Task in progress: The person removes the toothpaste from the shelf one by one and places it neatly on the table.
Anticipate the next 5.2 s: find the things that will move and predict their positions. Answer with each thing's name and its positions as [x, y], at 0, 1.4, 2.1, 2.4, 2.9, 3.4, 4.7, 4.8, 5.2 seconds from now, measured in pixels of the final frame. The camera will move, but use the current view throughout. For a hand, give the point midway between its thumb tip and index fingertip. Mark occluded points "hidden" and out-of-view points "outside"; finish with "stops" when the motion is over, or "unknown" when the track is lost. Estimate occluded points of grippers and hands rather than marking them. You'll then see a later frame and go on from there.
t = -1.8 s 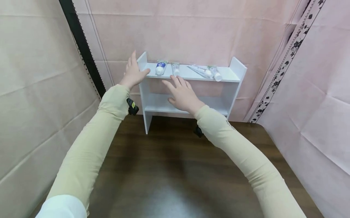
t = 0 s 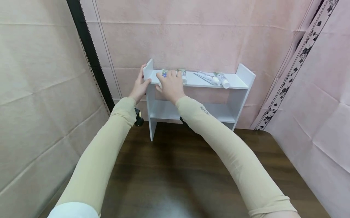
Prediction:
blue and green Crest toothpaste tube: [165, 74] [166, 107] [165, 143] [166, 153] [168, 157] [167, 163] [165, 168] stops
right hand: [156, 81] [161, 112] [164, 143] [165, 153] [161, 163] [160, 171] [175, 71] [176, 73] [179, 76]

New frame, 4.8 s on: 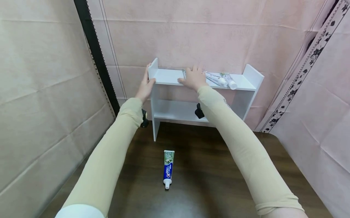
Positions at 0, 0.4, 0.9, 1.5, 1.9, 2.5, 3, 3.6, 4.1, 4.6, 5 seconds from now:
white and green toothpaste tube: [184, 74] [184, 75] [186, 79] [188, 83] [190, 89] [195, 129] [198, 156] [196, 163] [195, 170] stops
right hand: [182, 73] [184, 75] [185, 81] [187, 89] [189, 93] [195, 130] [197, 157] [194, 170] [194, 171] [201, 139] [212, 83]

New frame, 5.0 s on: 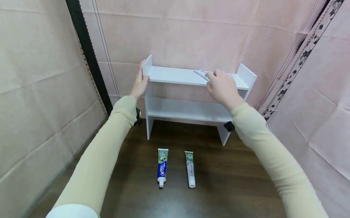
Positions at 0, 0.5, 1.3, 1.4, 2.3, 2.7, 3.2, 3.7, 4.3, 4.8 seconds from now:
white toothpaste tube with blue lettering: [203, 74] [202, 75] [199, 79] [199, 80] [202, 91] [194, 115] [199, 134] [207, 153] [206, 160] [208, 169]
right hand: [207, 81] [202, 75] [199, 83] [199, 83] [201, 97] [195, 120] [200, 137] [206, 155] [205, 168] [205, 166]

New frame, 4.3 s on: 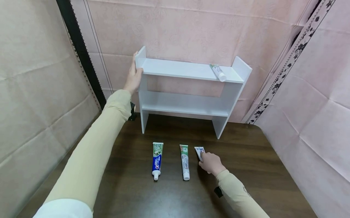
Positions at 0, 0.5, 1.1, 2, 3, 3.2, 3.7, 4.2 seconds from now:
white toothpaste tube with blue lettering: [201, 154] [202, 163] stops
white and green toothpaste tube: [218, 73] [218, 73] [218, 73] [216, 71] [218, 74] [219, 77] [223, 89] [226, 111]
right hand: [200, 161] [199, 159] [206, 120] [218, 71] [218, 79] [220, 81] [225, 90] [229, 114]

